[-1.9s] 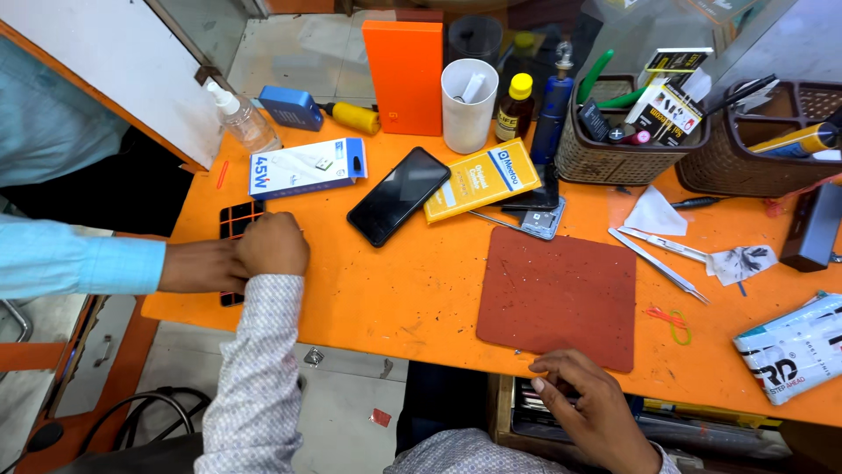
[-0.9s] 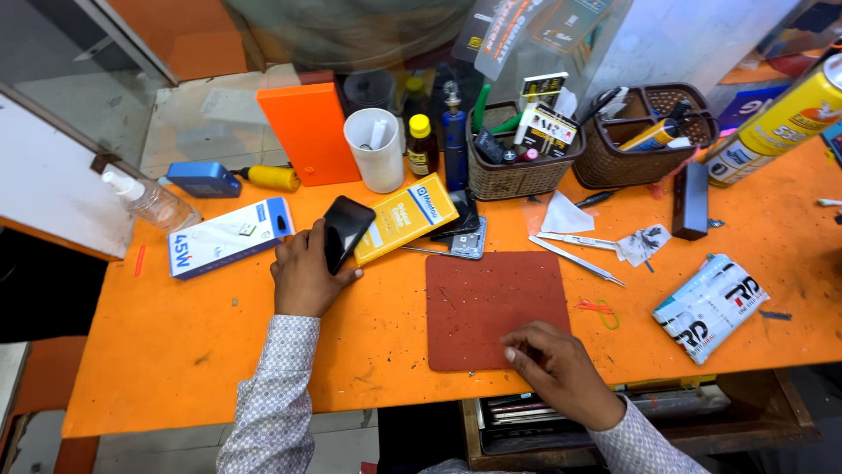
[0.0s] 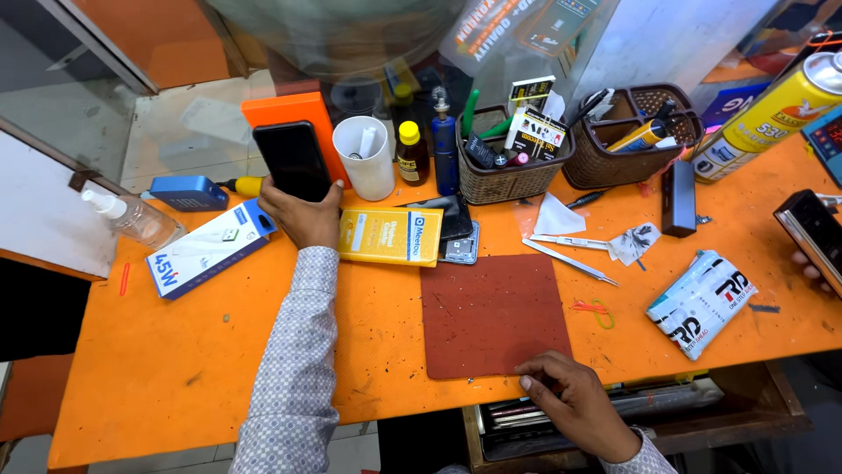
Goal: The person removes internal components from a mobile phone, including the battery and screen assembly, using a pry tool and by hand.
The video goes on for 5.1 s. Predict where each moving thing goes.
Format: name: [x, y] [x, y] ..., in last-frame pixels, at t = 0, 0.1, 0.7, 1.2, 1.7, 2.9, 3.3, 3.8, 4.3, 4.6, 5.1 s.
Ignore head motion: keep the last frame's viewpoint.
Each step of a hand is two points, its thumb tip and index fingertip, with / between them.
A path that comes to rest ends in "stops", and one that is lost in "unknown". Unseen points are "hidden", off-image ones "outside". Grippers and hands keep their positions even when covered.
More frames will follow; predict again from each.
yellow Meetoo box: [388, 236] [388, 236] [397, 249] [327, 270] stops
opened phone chassis: [447, 217] [447, 217] [447, 217] [447, 217] [399, 236] [525, 294] [509, 291] [507, 296] [499, 292] [493, 296] [505, 296]
white battery with yellow edge: hidden hidden hidden hidden hidden [509, 323] [505, 325] [506, 324] [495, 306] [493, 309] [497, 325]
phone screen panel with flex cable: [447, 216] [447, 216] [447, 216] [447, 216] [396, 236] hidden hidden hidden hidden hidden hidden
left hand: [340, 185]/[274, 174] [339, 185]/[270, 172] [382, 284]/[379, 218] [338, 306]/[291, 263] [344, 302]/[291, 264] [461, 250]/[537, 270] [464, 249]/[532, 270] [464, 249]/[526, 267] [450, 231]/[521, 244] [447, 233]/[516, 243] [455, 254]/[525, 263]
right hand: [523, 381]/[518, 372] [525, 379]/[520, 374] [525, 378]/[521, 370] [468, 287]/[466, 273] [437, 258]/[393, 212] [535, 301]/[540, 283] [522, 294]/[523, 280] [521, 290]/[526, 281] [506, 316]/[523, 305] [512, 311]/[524, 305] [508, 330]/[527, 327]

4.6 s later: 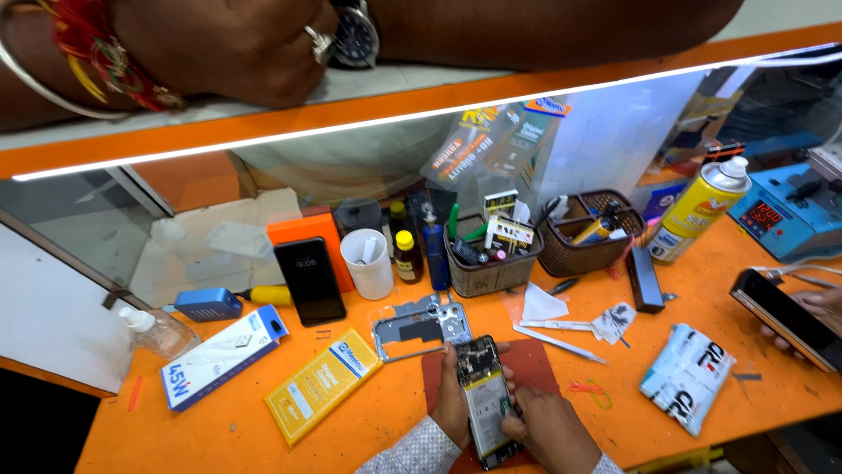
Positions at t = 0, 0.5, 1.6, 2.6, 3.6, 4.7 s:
opened phone chassis: [487, 402] [496, 402] [506, 397] [515, 388] [500, 403] [498, 413]
white battery with yellow edge: [491, 415] [496, 435] [507, 444] [516, 464] [527, 339] [527, 332]
left hand: [439, 343]/[502, 346] [448, 363]/[514, 365] [466, 377]/[538, 401] [482, 391]/[533, 420] [454, 366]/[523, 380] [465, 375]/[513, 389]
right hand: [509, 416]/[521, 408] [508, 437]/[526, 431] [523, 435]/[537, 438] [539, 464]/[559, 469] [532, 333]/[536, 312] [497, 405]/[500, 393]

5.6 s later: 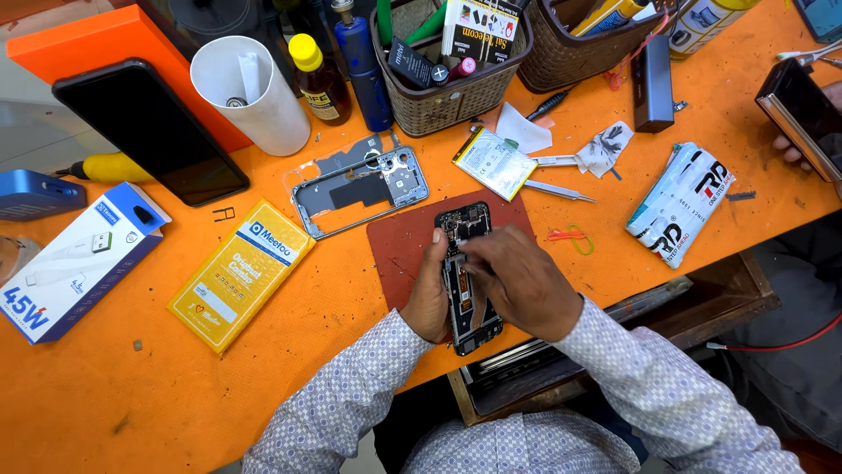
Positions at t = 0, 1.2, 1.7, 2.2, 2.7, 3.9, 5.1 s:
opened phone chassis: [470, 278] [529, 251] [534, 248] [534, 248] [534, 248] [529, 255] [471, 282]
phone screen panel with flex cable: hidden [452, 262] [458, 269] [479, 307] [841, 315] hidden hidden
flat metal pry tool: [555, 190] [555, 190] [555, 190] [555, 190] [555, 190] [555, 190] [635, 203]
left hand: [433, 231]/[492, 236] [428, 226]/[474, 205] [422, 221]/[476, 206] [425, 218]/[525, 221] [445, 221]/[507, 229] [406, 213]/[467, 218] [446, 231]/[506, 238]
right hand: [471, 273]/[469, 252] [547, 262]/[541, 242] [501, 319]/[487, 300] [545, 323]/[541, 306] [841, 360]/[839, 358] [540, 315]/[569, 246] [633, 244]/[632, 208]

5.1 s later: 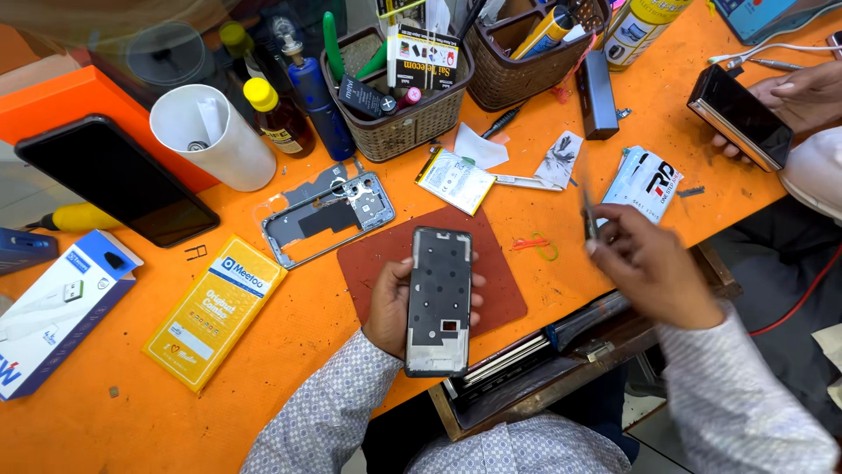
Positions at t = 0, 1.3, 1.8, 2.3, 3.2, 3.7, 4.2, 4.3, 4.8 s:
opened phone chassis: [439, 302] [459, 307] stops
flat metal pry tool: [587, 211] [545, 319] [541, 325] [533, 335] [522, 333] [525, 319] [522, 319] [519, 319] [525, 294]
left hand: [409, 256]/[468, 256] [463, 348]/[444, 273] [464, 350]/[443, 275] [464, 349]/[443, 274] [463, 348]/[444, 275] [464, 348]/[443, 275] [465, 347]/[444, 275] [464, 346]/[443, 275] [460, 326]/[446, 269]
right hand: [586, 250]/[582, 216] [501, 288]/[510, 281] [493, 289]/[501, 282] [487, 290]/[499, 293] [485, 288]/[495, 291] [485, 285]/[494, 284] [481, 285]/[488, 283] [480, 286]/[486, 283] [482, 266]/[485, 261]

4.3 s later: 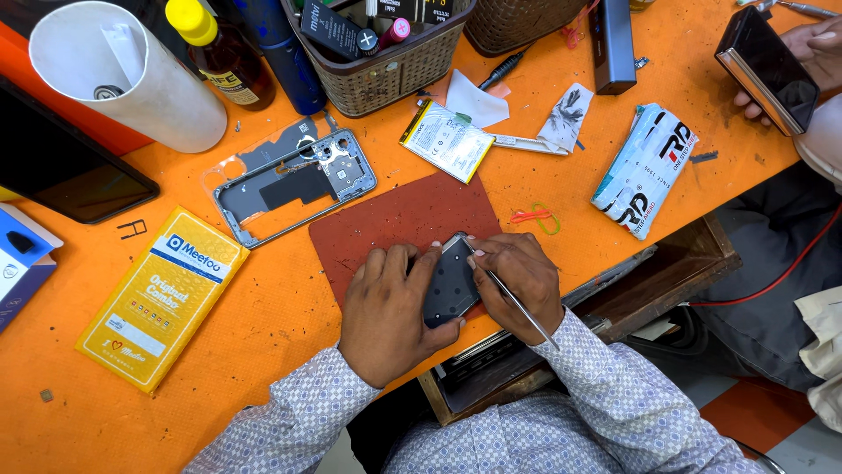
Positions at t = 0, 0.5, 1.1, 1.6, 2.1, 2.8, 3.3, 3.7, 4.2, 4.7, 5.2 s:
flat metal pry tool: [514, 299] [522, 272] [515, 269] [513, 273] [544, 218] [541, 220] [535, 227] [536, 235] [522, 248] [508, 278] [509, 284]
left hand: [454, 329]/[432, 251] [450, 308]/[437, 244] stops
right hand: [474, 264]/[482, 261] [478, 241]/[481, 235] [473, 241]/[483, 238] [469, 240]/[478, 238] [480, 214]/[489, 216] [478, 215]/[488, 217] [472, 219]/[482, 223] [474, 223]/[485, 224] [471, 229]/[478, 227] [466, 243]/[474, 242] [462, 251]/[471, 248]

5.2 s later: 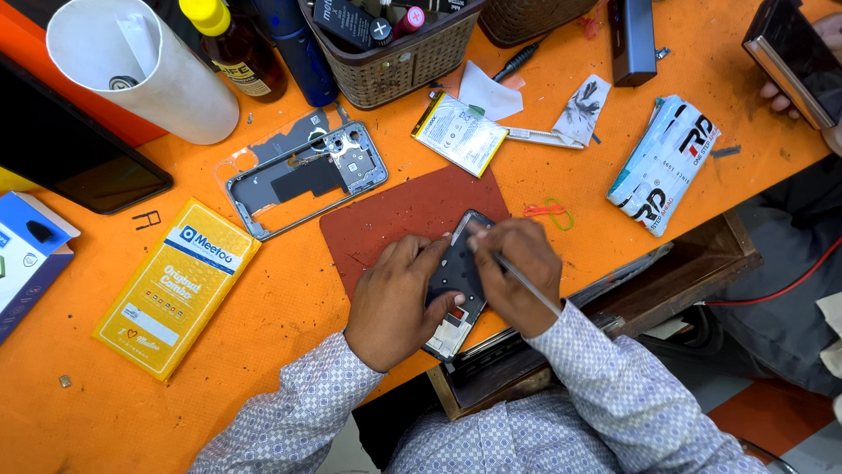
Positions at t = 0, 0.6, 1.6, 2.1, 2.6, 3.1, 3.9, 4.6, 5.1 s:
flat metal pry tool: [521, 279] [513, 295] [512, 301] [509, 303] [503, 341] [481, 345] [476, 378] [481, 348] [466, 360]
left hand: [457, 303]/[445, 236] [457, 305]/[443, 237] [440, 314]/[428, 266] [439, 313]/[427, 267] [412, 270]/[426, 259] [411, 270]/[425, 259] [412, 269]/[428, 259] [442, 371]/[376, 332] [437, 368]/[384, 329]
right hand: [473, 244]/[483, 242] [468, 255]/[475, 252] [461, 270]/[467, 269] [454, 277]/[464, 282] [447, 295]/[457, 296] [440, 301]/[447, 306] [430, 320]/[443, 329] [431, 307]/[440, 308] [419, 325]/[434, 332]

